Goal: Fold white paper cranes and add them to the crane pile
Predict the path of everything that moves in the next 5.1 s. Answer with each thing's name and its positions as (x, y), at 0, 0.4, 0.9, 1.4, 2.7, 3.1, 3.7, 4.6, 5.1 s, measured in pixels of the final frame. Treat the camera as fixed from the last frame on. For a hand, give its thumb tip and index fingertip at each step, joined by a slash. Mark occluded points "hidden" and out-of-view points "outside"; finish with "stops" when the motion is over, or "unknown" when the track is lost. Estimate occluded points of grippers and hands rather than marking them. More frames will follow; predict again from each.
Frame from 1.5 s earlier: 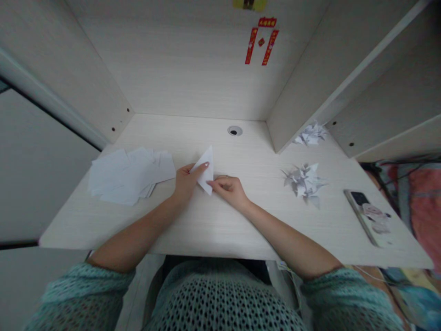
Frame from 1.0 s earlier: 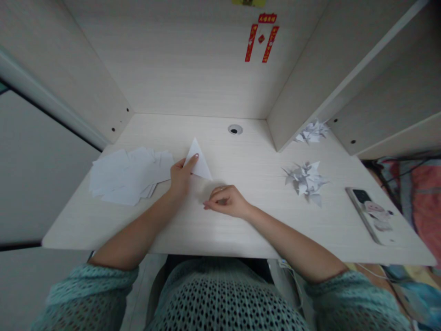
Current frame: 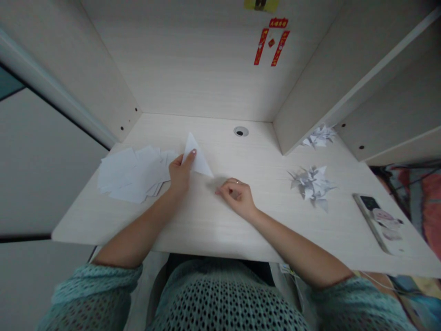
white origami paper sheet: (195, 159) (214, 171) (212, 173) (208, 175) (217, 171) (219, 172) (222, 170) (220, 169) (219, 166)
left hand: (195, 152)/(195, 161) (215, 167)/(213, 174) (221, 175)/(218, 176) (214, 165)/(213, 168) (212, 162)/(221, 159) (211, 167)/(223, 160) (217, 175)/(225, 163) (215, 168)/(215, 177) (215, 169)/(215, 176)
right hand: (219, 189)/(218, 195) (221, 181)/(222, 186) (221, 181)/(224, 188) (219, 184)/(221, 191) (230, 174)/(230, 183) (230, 174)/(228, 183) (235, 171)/(234, 182) (232, 171)/(229, 171) (226, 177)/(225, 165)

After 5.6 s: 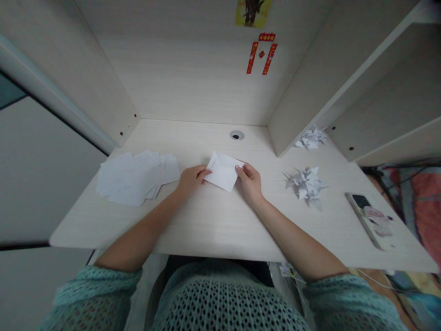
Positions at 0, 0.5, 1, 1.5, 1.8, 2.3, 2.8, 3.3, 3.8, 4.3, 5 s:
left hand: (210, 170)/(209, 177) (205, 164)/(205, 169) (203, 162)/(202, 172) (208, 167)/(203, 177) (209, 171)/(208, 179) (204, 160)/(209, 164) (216, 172)/(214, 167) (216, 173)/(215, 165) (217, 172)/(217, 167) (215, 171)/(215, 164) (211, 167)/(207, 157)

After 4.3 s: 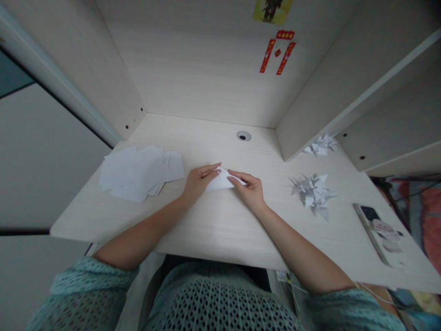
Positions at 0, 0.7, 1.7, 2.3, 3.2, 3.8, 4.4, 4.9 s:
white origami paper sheet: (223, 179) (221, 173) (220, 173) (224, 171) (222, 169) (223, 172) (216, 181) (207, 173)
left hand: (220, 172)/(220, 164) (216, 167)/(212, 157) (216, 165)/(208, 154) (226, 179)/(224, 182) (223, 176)/(223, 176) (226, 179)/(225, 179) (223, 175)/(217, 183) (211, 163)/(210, 168)
right hand: (230, 179)/(229, 173) (229, 179)/(234, 165) (224, 179)/(225, 187) (229, 177)/(230, 185) (231, 175)/(228, 179) (231, 176)/(228, 179) (221, 184)/(221, 190) (214, 196)/(215, 200)

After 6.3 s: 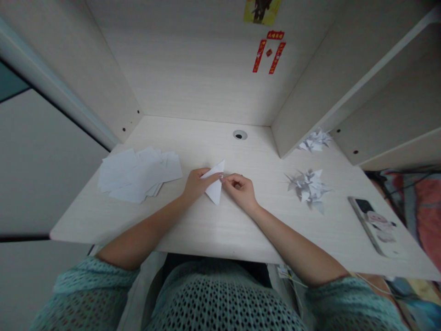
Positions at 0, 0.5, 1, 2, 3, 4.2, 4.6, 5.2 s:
white origami paper sheet: (215, 182) (193, 162) (213, 173) (214, 168) (212, 170) (224, 174) (218, 167) (223, 164)
left hand: (223, 175)/(217, 182) (194, 150)/(194, 152) (214, 165)/(215, 166) (205, 160)/(215, 159) (204, 166)/(215, 161) (216, 169)/(219, 168) (210, 162)/(213, 162) (214, 167)/(216, 166)
right hand: (223, 180)/(223, 183) (215, 195)/(216, 199) (217, 188)/(216, 174) (224, 180)/(221, 168) (228, 176)/(222, 169) (234, 170)/(237, 159) (237, 173)/(228, 169) (232, 171)/(231, 171)

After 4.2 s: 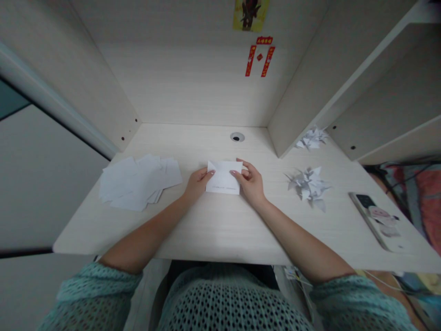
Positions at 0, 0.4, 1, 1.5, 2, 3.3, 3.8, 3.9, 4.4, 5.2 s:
white origami paper sheet: (223, 177) (218, 170) (223, 167) (223, 170) (223, 173) (221, 179) stops
left hand: (215, 172)/(218, 171) (209, 166)/(212, 166) (213, 170)/(215, 169) (217, 175)/(213, 160) (214, 171)/(215, 166) (218, 176)/(220, 172) stops
right hand: (233, 172)/(236, 161) (237, 175)/(227, 172) (232, 173)/(231, 174) (232, 172)/(232, 171) (231, 175)/(235, 169) (231, 175)/(231, 168) stops

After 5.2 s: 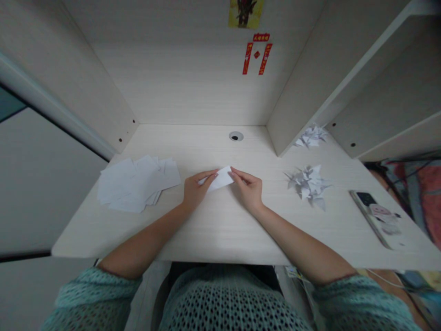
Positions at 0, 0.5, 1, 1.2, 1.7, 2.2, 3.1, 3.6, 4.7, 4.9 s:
right hand: (231, 174)/(230, 170) (230, 175)/(231, 165) (216, 184)/(218, 186) (216, 182)/(219, 185) (217, 182)/(220, 190) (217, 183)/(221, 189) (220, 181)/(224, 189) (223, 180)/(223, 188) (229, 175)/(225, 180) (228, 174)/(228, 176)

